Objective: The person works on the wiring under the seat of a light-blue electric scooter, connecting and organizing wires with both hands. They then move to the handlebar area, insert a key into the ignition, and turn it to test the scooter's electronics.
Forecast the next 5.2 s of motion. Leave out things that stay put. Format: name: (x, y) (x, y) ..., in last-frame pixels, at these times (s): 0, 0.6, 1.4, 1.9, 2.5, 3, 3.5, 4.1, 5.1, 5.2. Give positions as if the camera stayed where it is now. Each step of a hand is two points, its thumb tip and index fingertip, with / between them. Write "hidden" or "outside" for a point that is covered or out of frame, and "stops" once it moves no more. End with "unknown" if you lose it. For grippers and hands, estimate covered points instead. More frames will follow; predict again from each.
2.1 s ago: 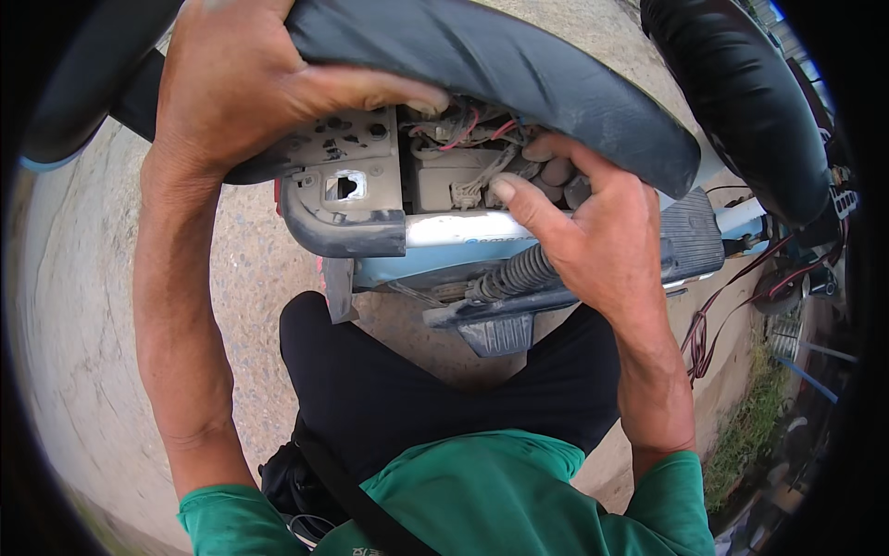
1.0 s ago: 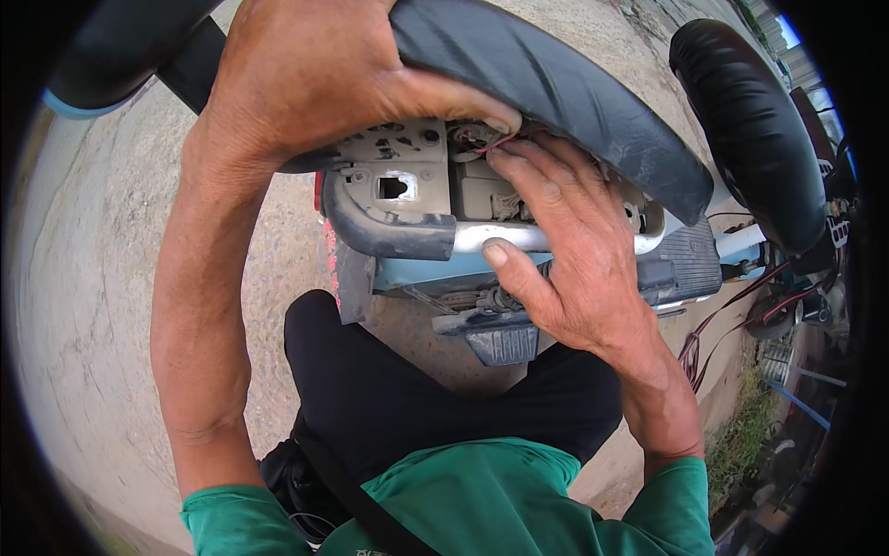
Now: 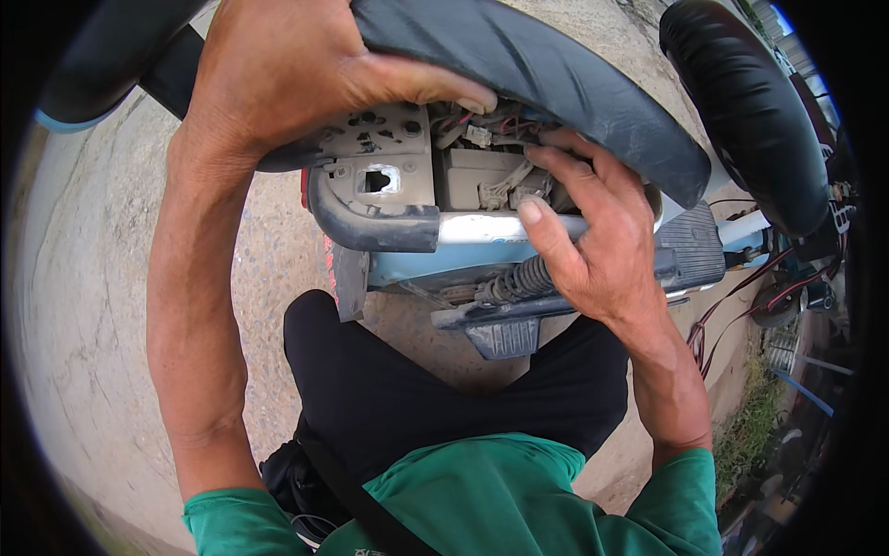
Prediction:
black padded scooter seat: (545, 72) (544, 70) (540, 68) (542, 71) (531, 79) (521, 86) (533, 78) (545, 80) (527, 80) (528, 81)
white connector with gray cable: (478, 136) (482, 157) (490, 175) (532, 214) (557, 241) (514, 238) (518, 234) hidden (519, 196) (530, 207)
left hand: (446, 91)/outside (445, 91)/outside (467, 109)/(391, 2) (439, 99)/(378, 4) (387, 109)/outside (346, 84)/outside (411, 97)/outside (448, 97)/outside (388, 107)/outside (394, 107)/outside
right hand: (529, 209)/(543, 156) (519, 198)/(532, 151) (526, 207)/(533, 172) (539, 242)/(545, 191) (559, 256)/(568, 222) (531, 255)/(545, 227) (491, 229)/(520, 168) (521, 155)/(505, 128) (536, 212)/(528, 182) (551, 228)/(540, 197)

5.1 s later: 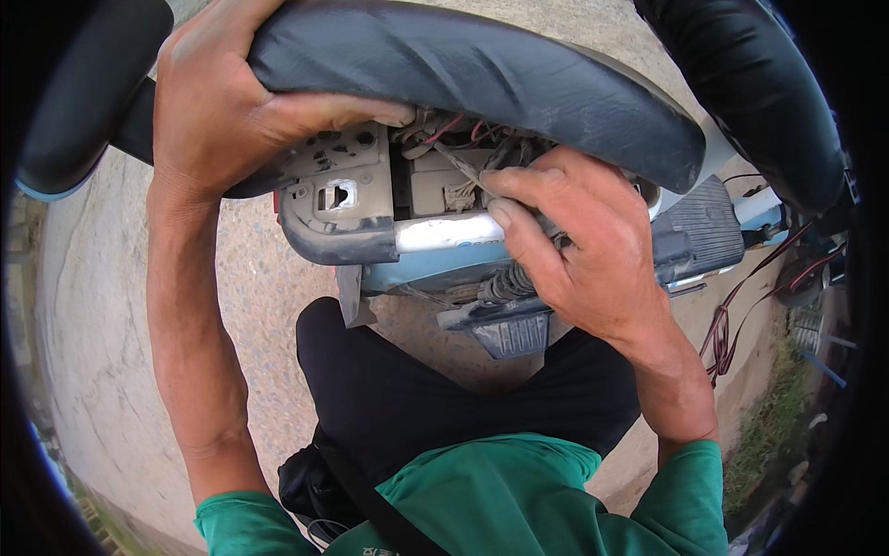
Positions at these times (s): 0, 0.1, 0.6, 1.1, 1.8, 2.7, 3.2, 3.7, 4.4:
black padded scooter seat: (486, 69) (488, 71) (491, 68) (489, 66) (488, 67) (488, 64) (487, 73) (482, 92) (479, 88)
white connector with gray cable: (489, 195) (501, 206) (528, 244) stops
blue wire connector: hidden hidden hidden hidden (501, 127) (503, 154) (502, 143) stops
left hand: (348, 120)/(322, 3) (355, 119)/outside (403, 107)/(327, 9) (396, 100)/(318, 7) (407, 107)/(326, 13) (404, 109)/(326, 16) (398, 110)/(316, 16) (396, 123)/(332, 23) (461, 172)/(455, 152)
right hand: (512, 210)/(498, 179) (530, 225)/(512, 194) (529, 208)/(512, 153) (532, 213)/(534, 146) (513, 199)/(535, 110) (512, 181)/(515, 145) (517, 164)/(514, 137) (517, 165)/(515, 134) (529, 160)/(516, 140)

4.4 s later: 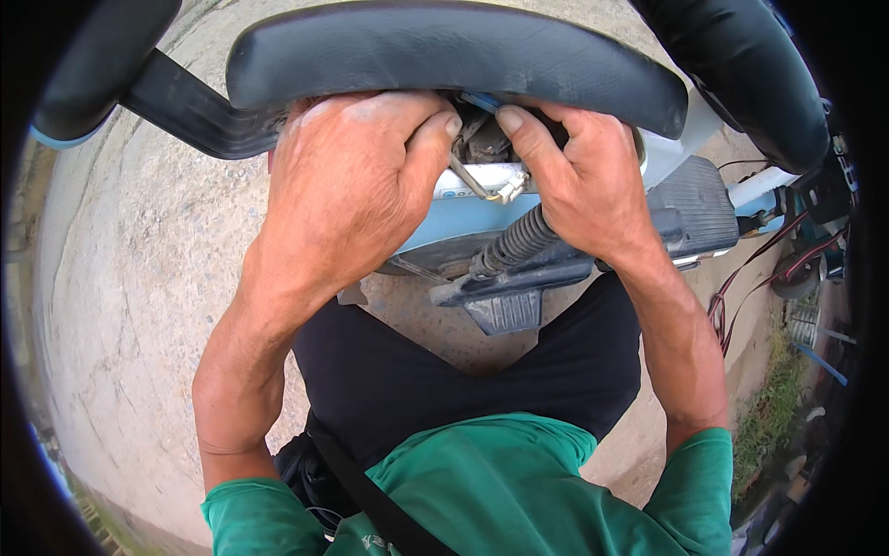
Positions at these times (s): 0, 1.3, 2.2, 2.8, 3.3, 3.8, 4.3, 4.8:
black padded scooter seat: (458, 53) (476, 42) (472, 47) stops
left hand: (443, 128)/(438, 114) (455, 84)/(436, 93) (467, 104)/(465, 109) (468, 92)/(463, 108) (461, 100)/(460, 115) (460, 103)/(461, 113) (475, 108)/(466, 122) (471, 107)/(472, 112)
right hand: (508, 116)/(497, 102) (482, 118)/(480, 83) (490, 133)/(483, 102) (495, 128)/(480, 99) (491, 133)/(482, 106) (497, 137)/(488, 104) (495, 144)/(487, 108) (498, 138)/(482, 100)

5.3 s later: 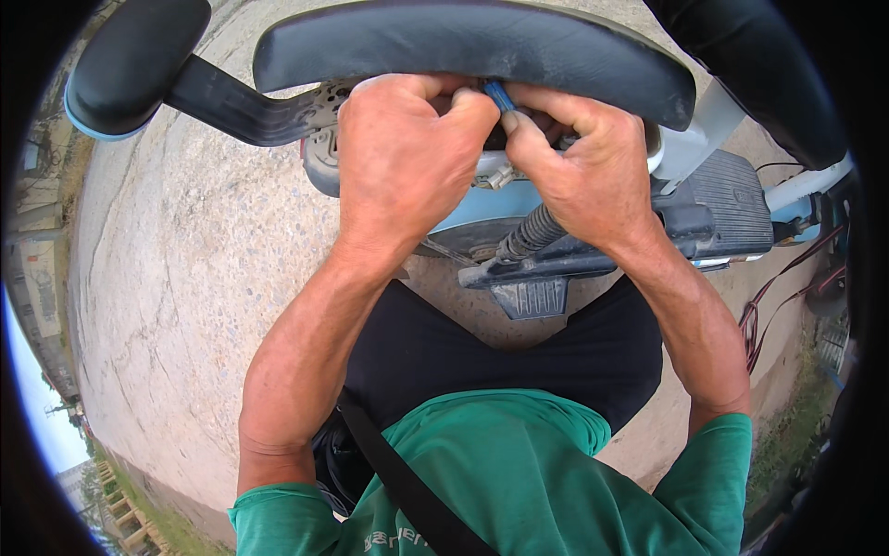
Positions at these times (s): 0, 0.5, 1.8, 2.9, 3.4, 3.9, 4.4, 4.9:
black padded scooter seat: (475, 42) (476, 46) (472, 51) (470, 58) (476, 58) (465, 59) (467, 51) (462, 44)
white connector with gray cable: (500, 177) (500, 177) (499, 109) hidden hidden hidden (497, 98) hidden
left hand: (472, 95)/(474, 105) (464, 97)/(475, 106) (478, 130)/(463, 112) (455, 102)/(441, 123) (452, 108)/(439, 127) (452, 109)/(442, 118) (470, 112)/(460, 106) (425, 86)/(417, 95)
right hand: (512, 122)/(497, 93) (507, 126)/(503, 92) (519, 129)/(526, 99) (514, 162)/(506, 123) (519, 167)/(514, 135) (522, 161)/(523, 135) (501, 132)/(508, 124) (513, 124)/(526, 120)

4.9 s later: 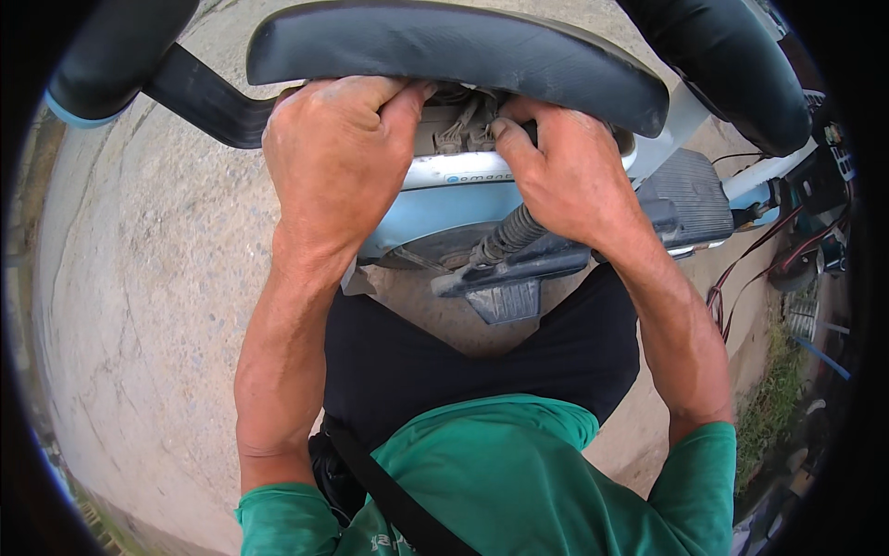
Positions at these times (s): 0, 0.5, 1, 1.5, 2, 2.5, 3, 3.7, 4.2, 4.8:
black padded scooter seat: (461, 49) (459, 50) (459, 54) (459, 57) (458, 59) (453, 58) (454, 53) (442, 49) (438, 50) (435, 49)
right hand: (503, 129)/(510, 125) (511, 139)/(518, 141) (519, 144)/(516, 138) (519, 159)/(516, 143) (528, 170)/(518, 147) (502, 143)/(508, 138) (509, 134)/(516, 135) (517, 138)/(516, 131) (511, 142)/(517, 135) (525, 136)/(527, 132)

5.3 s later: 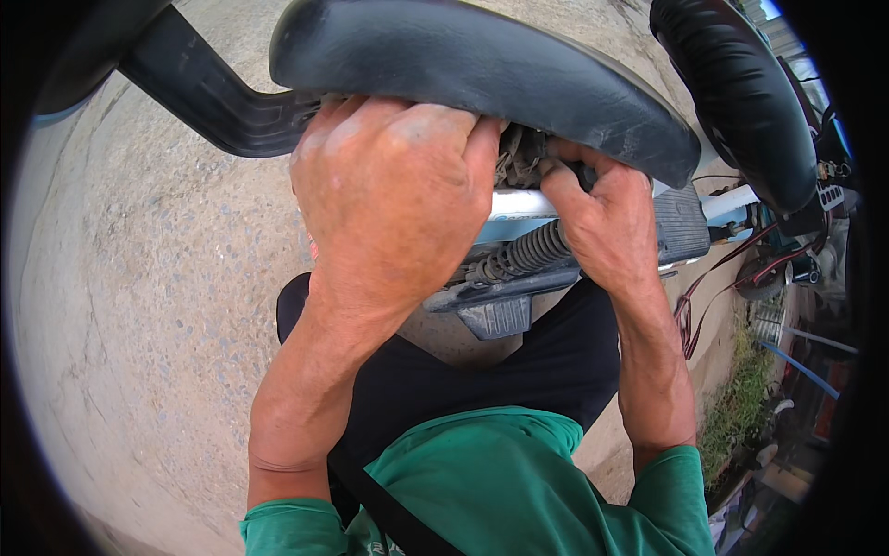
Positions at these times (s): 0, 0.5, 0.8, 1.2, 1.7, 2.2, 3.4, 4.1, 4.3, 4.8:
black padded scooter seat: (489, 65) (487, 68) (492, 66) (499, 76) (495, 75) (499, 79) (516, 93) (516, 89) (515, 91) (510, 93)
left hand: (480, 119)/(469, 117) (473, 123)/(463, 120) (475, 123)/(466, 117) (469, 124)/(461, 123) (469, 132)/(458, 132) (460, 135)/(456, 130) (445, 115)/(412, 125) (441, 123)/(420, 131) (441, 126)/(424, 129) (437, 137)/(426, 136)
right hand: (554, 170)/(547, 158) (546, 168)/(547, 167) (547, 174)/(551, 166) (540, 170)/(546, 166) (543, 168)/(543, 155) (566, 180)/(551, 168) (555, 224)/(566, 173) (573, 207)/(574, 157) (570, 206)/(567, 159) (542, 265)/(548, 234)

